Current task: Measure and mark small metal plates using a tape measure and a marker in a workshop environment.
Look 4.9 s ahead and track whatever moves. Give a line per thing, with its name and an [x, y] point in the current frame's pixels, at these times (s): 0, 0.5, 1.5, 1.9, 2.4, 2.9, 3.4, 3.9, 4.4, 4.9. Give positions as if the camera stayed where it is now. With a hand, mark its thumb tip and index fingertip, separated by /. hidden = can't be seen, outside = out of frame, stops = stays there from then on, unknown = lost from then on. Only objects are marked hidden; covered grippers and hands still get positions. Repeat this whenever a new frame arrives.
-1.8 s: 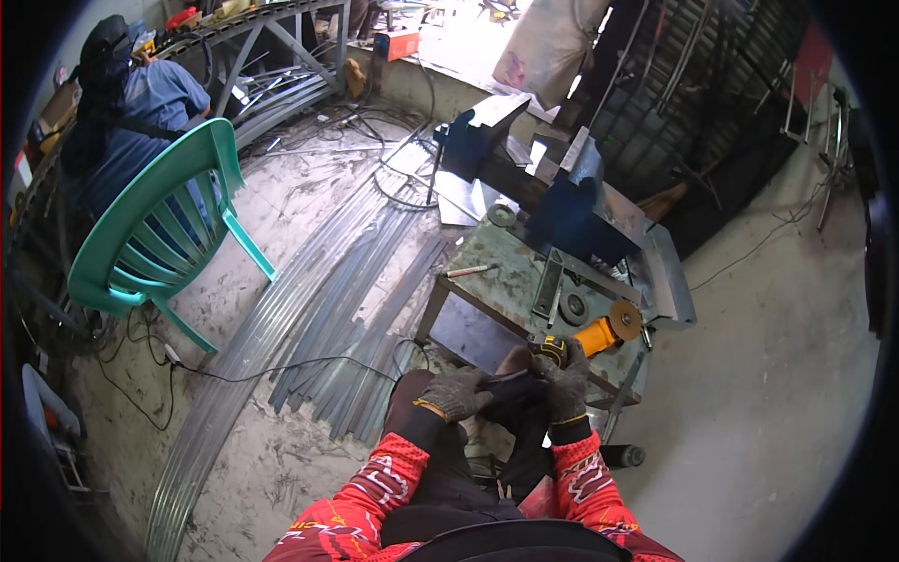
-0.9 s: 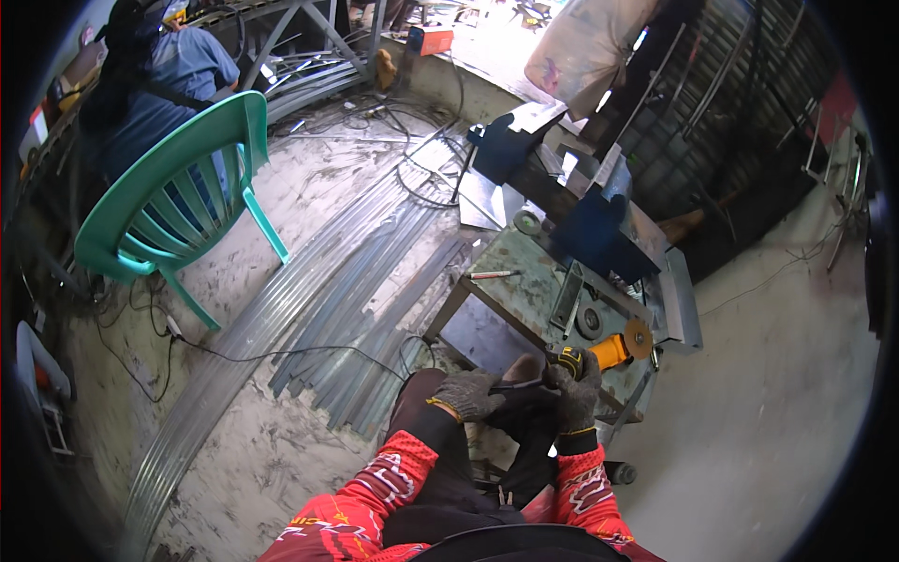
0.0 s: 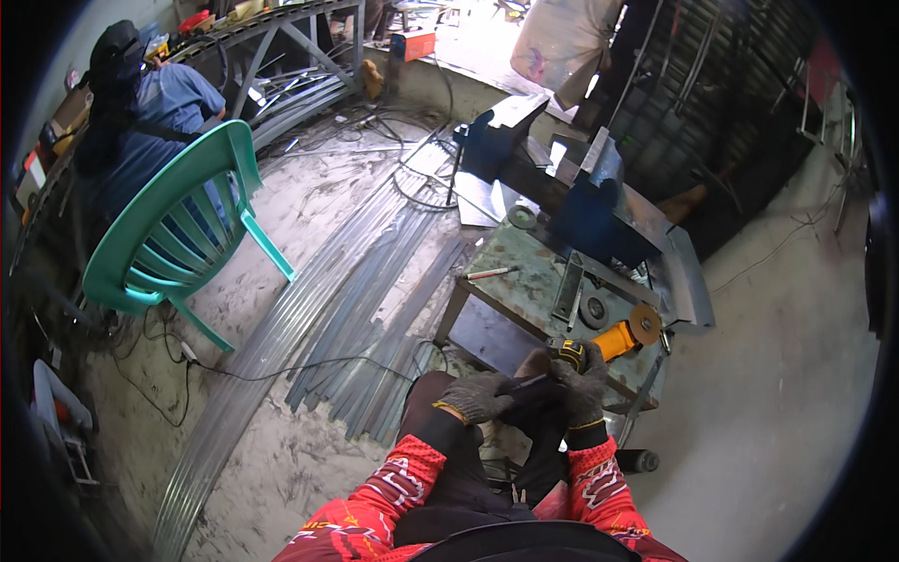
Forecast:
yellow and black tape measure: [572, 353] [569, 355] [539, 369] [532, 376] [530, 377] [532, 376] [531, 374] [533, 376] [534, 377] [538, 370]
left hand: [513, 401]/[504, 384] [511, 397]/[503, 377] [505, 364]/[500, 340] [516, 375]/[508, 348] [512, 368]/[500, 342] [516, 370]/[504, 341] [516, 372]/[504, 339] [521, 377]/[506, 343] [518, 374]/[507, 345] [512, 369]/[502, 338]
right hand: [554, 363]/[572, 344] [548, 366]/[565, 347] [541, 376]/[543, 357] [539, 381]/[535, 362] [532, 383]/[532, 365] [535, 383]/[533, 363] [537, 376]/[535, 359] [537, 382]/[532, 362] [536, 384]/[532, 364] [544, 376]/[541, 356]

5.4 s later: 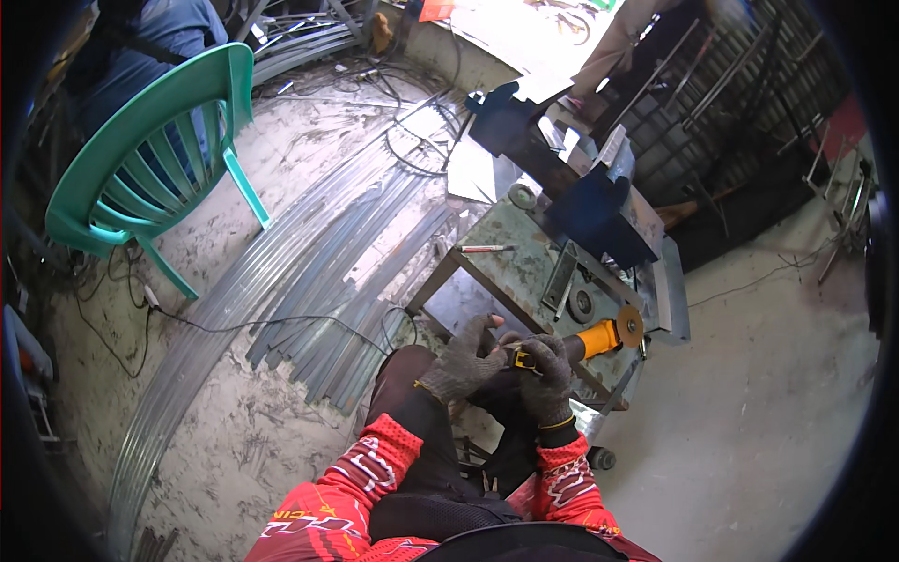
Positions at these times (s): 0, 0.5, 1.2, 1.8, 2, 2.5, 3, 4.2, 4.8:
yellow and black tape measure: [524, 358] [520, 360] [517, 361] [506, 357] [500, 355] [539, 345] [577, 425] [578, 454] [590, 453]
left hand: [501, 353]/[495, 325] [504, 360]/[494, 325] [501, 358]/[490, 324] [485, 354]/[477, 320] [479, 344]/[468, 315] [524, 340]/[514, 306] [561, 408]/[568, 378] [519, 415]/[525, 385] [533, 411]/[526, 367]
right hand: [523, 362]/[526, 344] [522, 365]/[523, 346] [521, 367]/[522, 347] [518, 363]/[527, 344] [511, 361]/[518, 350] [555, 365]/[564, 352] [584, 436]/[600, 419] [577, 460]/[587, 446] [588, 460]/[598, 445]

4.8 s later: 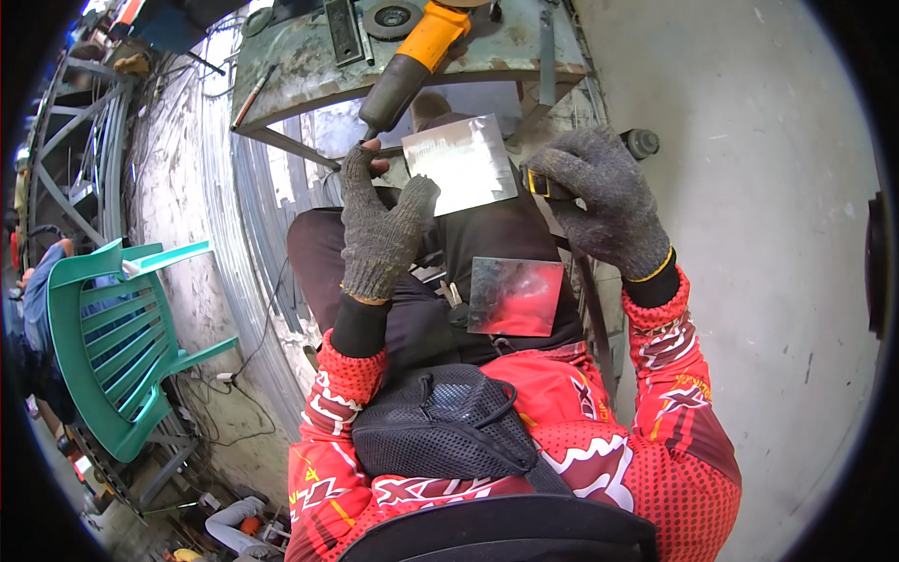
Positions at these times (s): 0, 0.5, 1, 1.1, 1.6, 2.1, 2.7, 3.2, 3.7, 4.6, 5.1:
yellow and black tape measure: [545, 184] [526, 189] [485, 207] [488, 207] [568, 171] [548, 179] [545, 180] [537, 186] [536, 185] stops
small shiny metal plate: [459, 164] [459, 164] [459, 164] [459, 164] [459, 164] [455, 163] [455, 163] [445, 164] [443, 164] [443, 159] [442, 157]
left hand: [429, 182]/[376, 146] [416, 186]/[362, 141] [464, 203]/[432, 141] [462, 203]/[433, 143] [413, 220]/[390, 170] [441, 215]/[421, 167] [435, 215]/[418, 167] [424, 218]/[409, 171] [429, 219]/[420, 178] [430, 213]/[421, 175] [425, 209]/[419, 175]
right hand: [556, 192]/[544, 167] [544, 202]/[521, 166] [485, 224]/[471, 189] [485, 228]/[471, 187] [584, 178]/[565, 150] [559, 183]/[542, 155] [557, 190]/[541, 161] [550, 196]/[532, 165] [552, 194]/[528, 164] [547, 197]/[528, 159] [557, 190]/[525, 155]

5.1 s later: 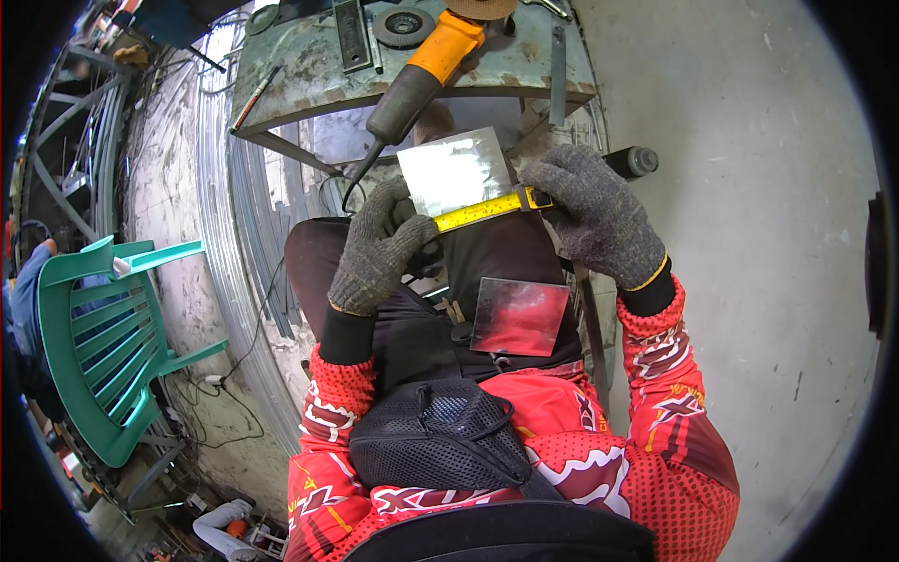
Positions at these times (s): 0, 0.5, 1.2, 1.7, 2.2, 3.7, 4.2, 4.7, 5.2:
left hand: [429, 222]/[424, 188] [424, 217]/[421, 186] [434, 221]/[422, 181] [432, 218]/[429, 187] [432, 226]/[416, 241] [449, 205]/[451, 208] [454, 212]/[453, 208] stops
right hand: [561, 208]/[533, 174] [550, 209]/[534, 175] [532, 211]/[490, 209] [516, 222]/[500, 209] [521, 218]/[499, 210] [501, 220]/[520, 188] [552, 207]/[521, 189] [556, 210]/[530, 192] [553, 234]/[526, 170]

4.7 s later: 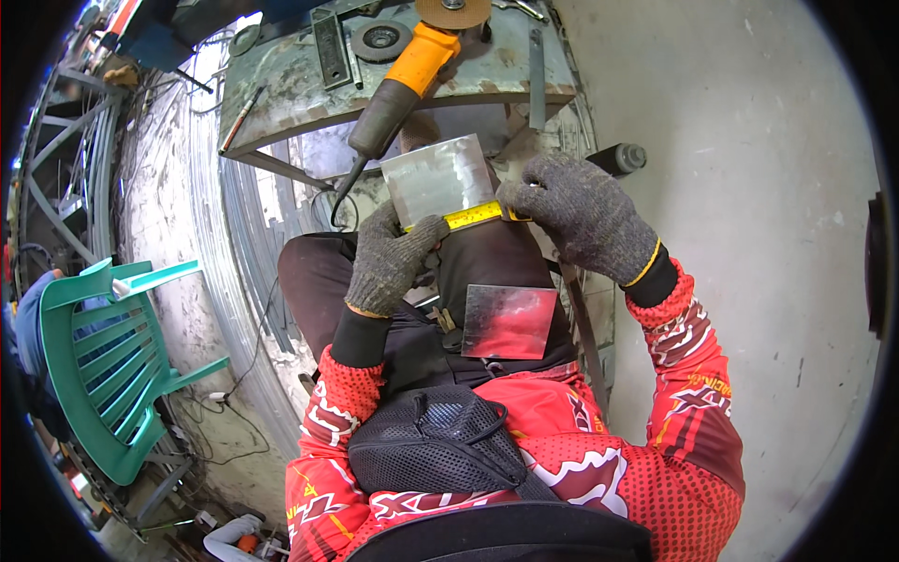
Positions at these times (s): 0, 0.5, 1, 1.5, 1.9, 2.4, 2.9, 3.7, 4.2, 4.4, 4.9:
yellow and black tape measure: [518, 209] [530, 209] [542, 205] hidden hidden hidden hidden hidden hidden hidden hidden
red and white marker: [242, 119] [242, 119] [242, 119] [246, 127] [251, 109] [279, 58] [257, 86] [258, 101] [262, 102] [255, 98] [246, 35]
left hand: [437, 221]/[436, 216] [440, 222]/[438, 219] [451, 216]/[451, 213] [470, 225]/[475, 210] [467, 223]/[466, 210] [468, 226]/[455, 215] [467, 228]/[455, 205] [474, 223]/[462, 201] [481, 218]/[456, 203] [478, 216]/[459, 205] [464, 215]/[458, 216]
right hand: [540, 213]/[512, 197] [537, 238]/[505, 177] [403, 147]/[376, 99] [264, 111]/[261, 107] [277, 101]/[278, 93] [289, 78]/[297, 66] [282, 97]/[289, 85] [285, 103]/[290, 93] [286, 93]/[294, 83] [280, 87]/[284, 76] [267, 48]/[275, 43]

